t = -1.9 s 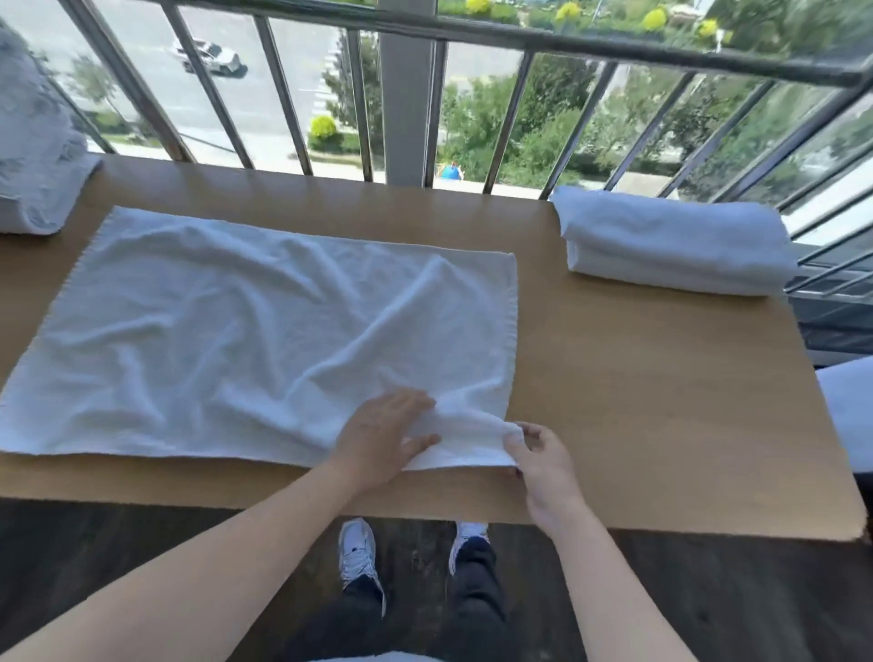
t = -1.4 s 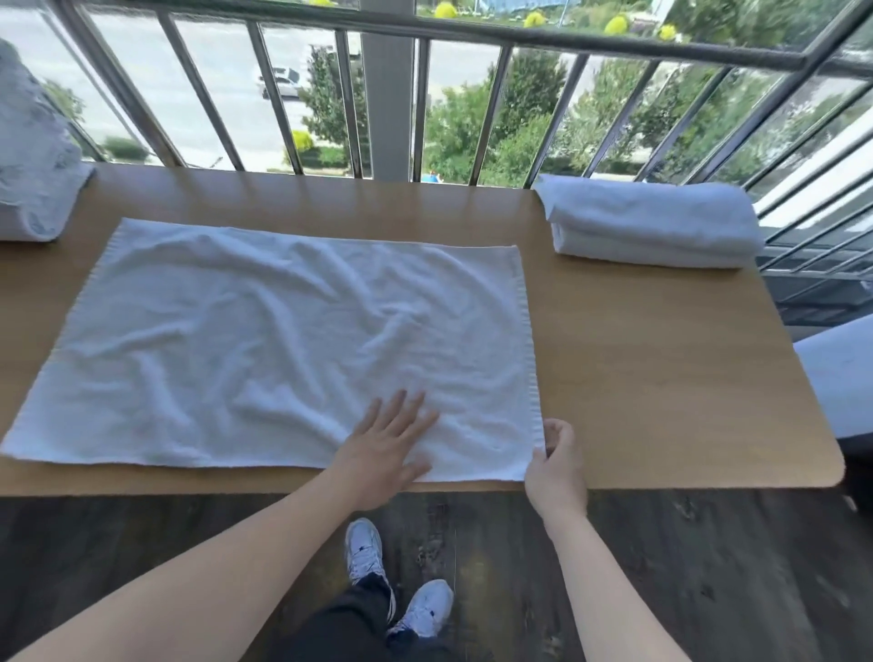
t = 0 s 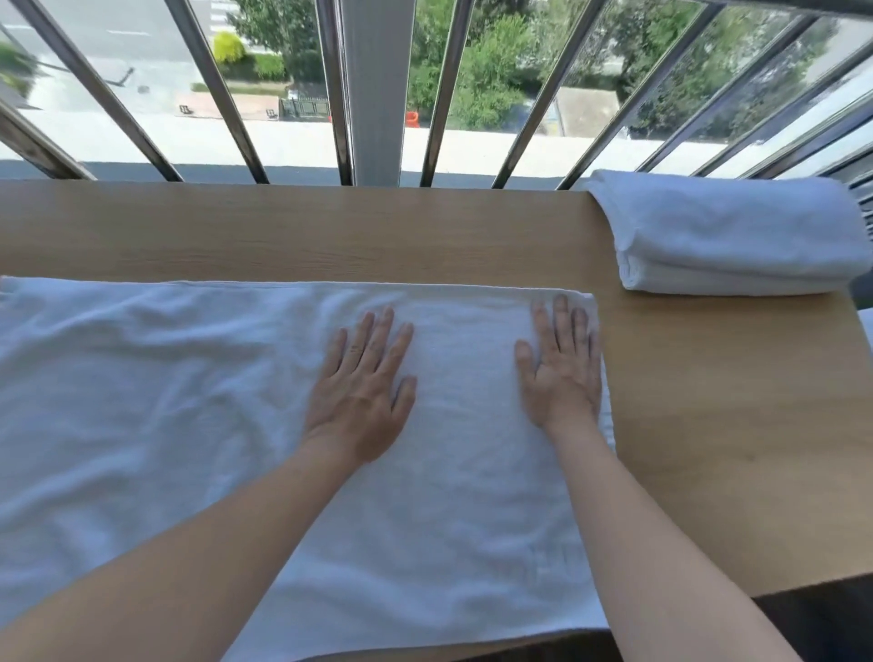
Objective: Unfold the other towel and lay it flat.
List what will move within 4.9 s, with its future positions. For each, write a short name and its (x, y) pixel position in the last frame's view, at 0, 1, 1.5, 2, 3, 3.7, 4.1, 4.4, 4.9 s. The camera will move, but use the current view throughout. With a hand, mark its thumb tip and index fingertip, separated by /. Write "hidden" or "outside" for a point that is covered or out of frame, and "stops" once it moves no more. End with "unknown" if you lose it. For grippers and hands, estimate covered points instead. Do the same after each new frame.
left hand: (405, 374)/(401, 321) (422, 435)/(416, 386) (430, 495)/(421, 431) (424, 510)/(417, 456) (148, 516)/(158, 444) (196, 429)/(210, 366) (166, 360)/(161, 305) (129, 504)/(123, 435) (79, 359)/(73, 302)
right hand: (526, 341)/(546, 301) (448, 465)/(469, 415) (489, 513)/(516, 457) (540, 536)/(570, 483) (220, 501)/(262, 437) (228, 503)/(266, 436) stops

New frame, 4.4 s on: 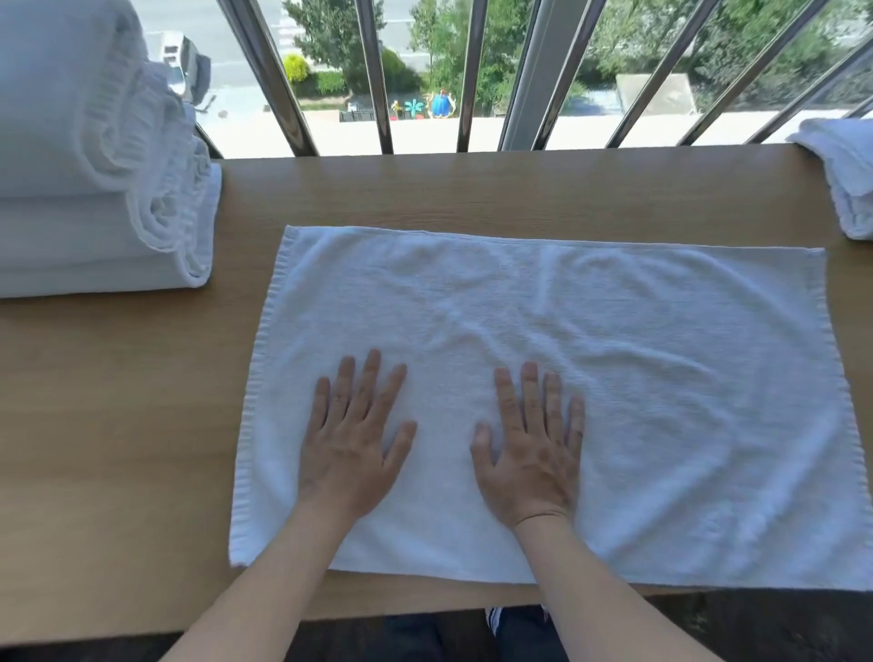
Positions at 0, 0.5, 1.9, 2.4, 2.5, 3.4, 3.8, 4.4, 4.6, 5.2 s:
white hand towel with embossed hotel logo: (548, 399) (548, 399) (548, 399) (548, 399) (548, 399) (548, 399) (621, 365) (641, 364) (637, 365) (527, 387)
left hand: (404, 426)/(392, 368) (356, 302)/(344, 256) (543, 417)/(530, 363) (569, 422)/(541, 367) (614, 432)/(584, 376) (770, 310)/(758, 261) (828, 241)/(797, 211) (831, 213)/(820, 219) (835, 216)/(832, 214) (621, 250)/(623, 240)
right hand: (485, 427)/(510, 371) (488, 427)/(511, 372) (563, 359)/(566, 313) (752, 320)/(771, 282) (713, 375)/(726, 327) (824, 367)/(832, 335) outside outside outside (697, 401)/(691, 419)

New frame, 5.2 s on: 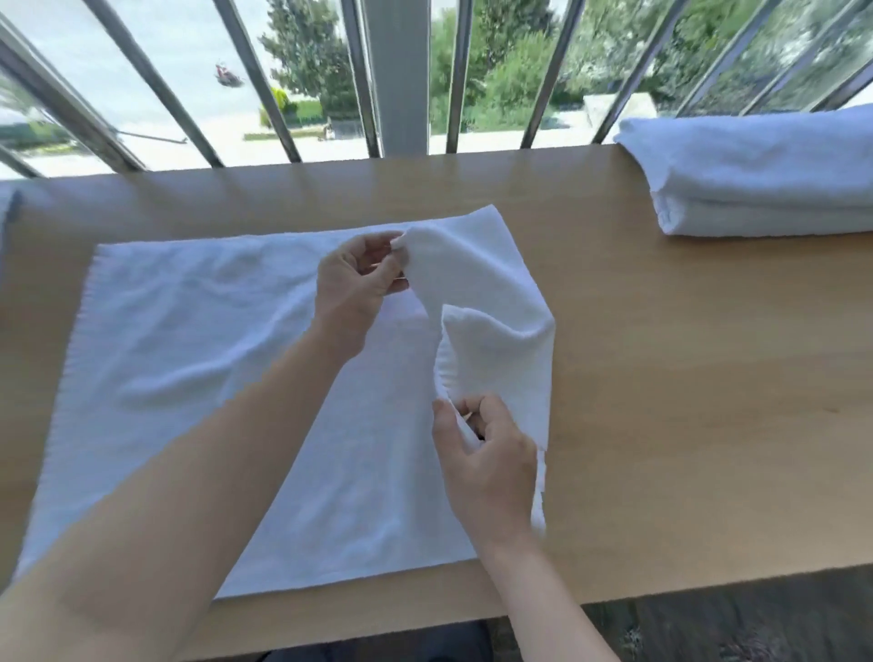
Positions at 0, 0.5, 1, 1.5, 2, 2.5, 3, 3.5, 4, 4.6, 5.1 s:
white hand towel with embossed hotel logo: (334, 403) (268, 396) (274, 392) (267, 397) (261, 383) (293, 365) (300, 378) (294, 375) (274, 375) stops
left hand: (403, 254)/(405, 243) (96, 225)/(104, 206) (51, 245)/(60, 236) (71, 260)/(57, 239) (67, 443)/(51, 416) (130, 451)/(107, 423) (129, 291)/(82, 260) (105, 253)/(96, 262) (73, 260)/(74, 280) (54, 263)/(48, 282) (69, 268)/(71, 280)
right hand: (441, 408)/(452, 428) (59, 451)/(102, 476) outside/(11, 506) outside (128, 402)/(110, 383) (177, 346)/(162, 310) (222, 352)/(250, 298) (220, 342)/(248, 289) (344, 278)/(365, 254) (393, 220)/(398, 224) (397, 216)/(404, 209)

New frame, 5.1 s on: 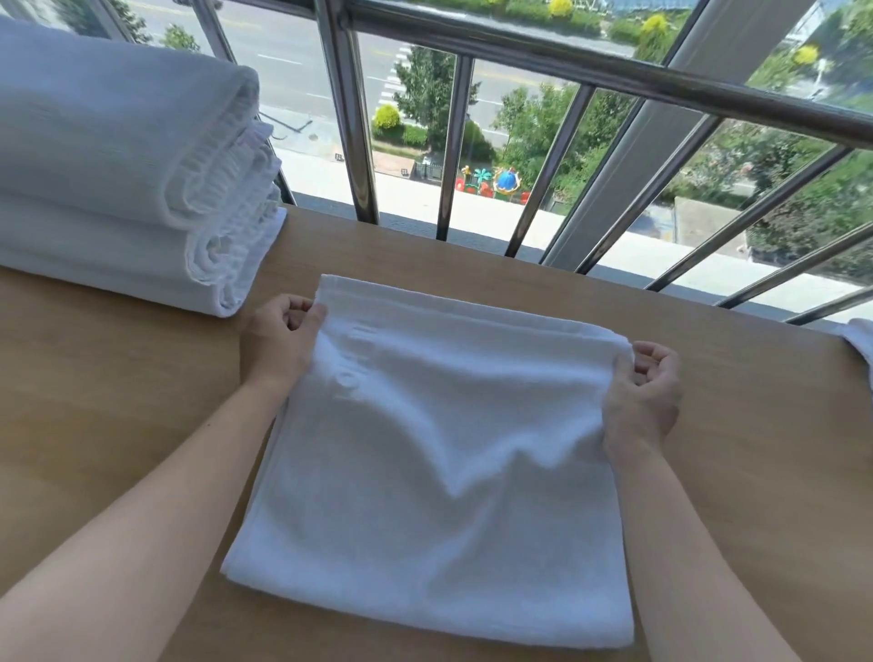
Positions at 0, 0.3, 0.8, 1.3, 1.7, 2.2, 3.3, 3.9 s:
white hand towel with embossed hotel logo: (447, 457) (444, 453) (447, 450) (449, 463) (445, 483) (437, 484) stops
left hand: (321, 306)/(317, 316) (322, 308)/(311, 320) (300, 429)/(277, 421) (257, 522)/(249, 518) (247, 556)/(229, 540) (357, 550)/(363, 514) (458, 472)/(455, 411) (457, 472)/(453, 409)
right hand: (626, 353)/(636, 349) (617, 354)/(631, 359) (617, 517)/(645, 511) (631, 605)/(620, 611) (629, 642)/(628, 647) (481, 588)/(487, 547) (582, 385)/(614, 351) (559, 489)/(597, 449)

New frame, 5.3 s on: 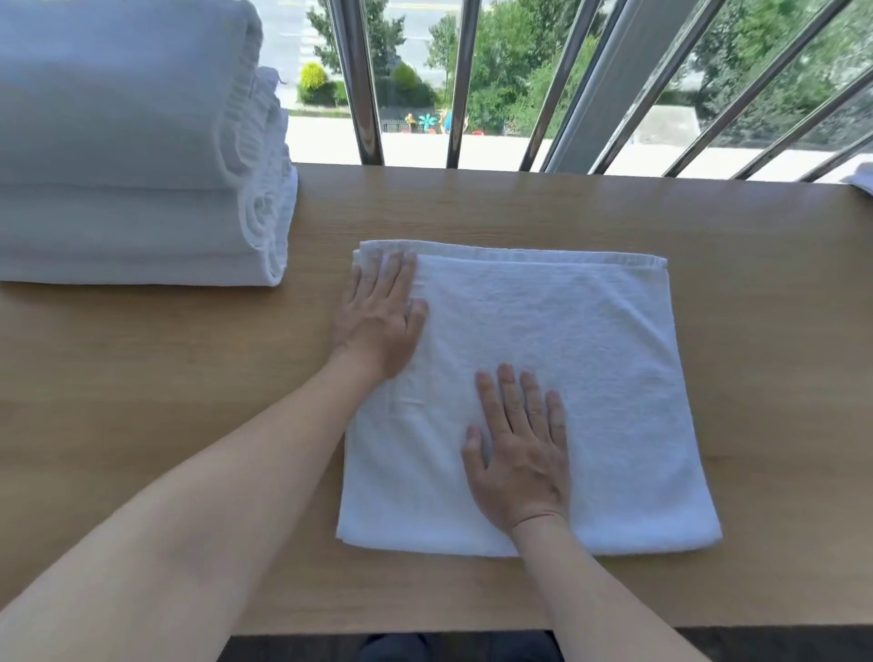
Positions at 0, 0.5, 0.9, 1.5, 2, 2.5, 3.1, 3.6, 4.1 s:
white hand towel with embossed hotel logo: (521, 396) (521, 396) (521, 396) (521, 396) (507, 419) (514, 378) (507, 339) stops
left hand: (413, 297)/(403, 251) (437, 442)/(428, 387) (441, 447)/(441, 397) (403, 586)/(422, 530) (360, 553)/(380, 517) (358, 385)/(360, 393) (356, 275)/(351, 316) (378, 318)/(365, 311) (412, 336)/(375, 302)
right hand: (477, 429)/(491, 374) (479, 428)/(492, 374) (522, 463)/(540, 405) (621, 561)/(636, 489) (669, 572)/(665, 539) (698, 369)/(711, 385) (645, 239)/(655, 271) (649, 279)/(683, 263) (588, 322)/(608, 290)

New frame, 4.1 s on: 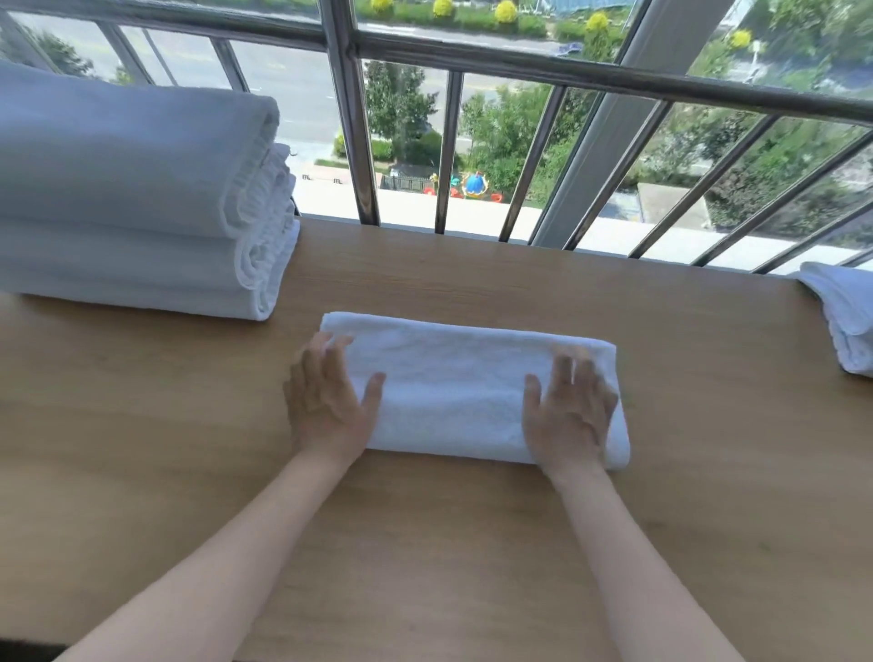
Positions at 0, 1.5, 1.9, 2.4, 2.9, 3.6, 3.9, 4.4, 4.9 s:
white hand towel with embossed hotel logo: (467, 390) (476, 403) (320, 269) outside (81, 142) (116, 153) stops
left hand: (376, 378)/(347, 344) (426, 331)/(409, 319) (247, 148)/(218, 118) outside outside (24, 78)/(67, 62) outside/(4, 49) (7, 90)/(45, 60) outside
right hand: (538, 381)/(559, 353) (545, 351)/(550, 337) (367, 162)/(366, 155) outside (199, 59)/(262, 65) (42, 81)/(92, 74) (110, 93)/(171, 80) (37, 86)/(87, 62) (172, 144)/(227, 122)

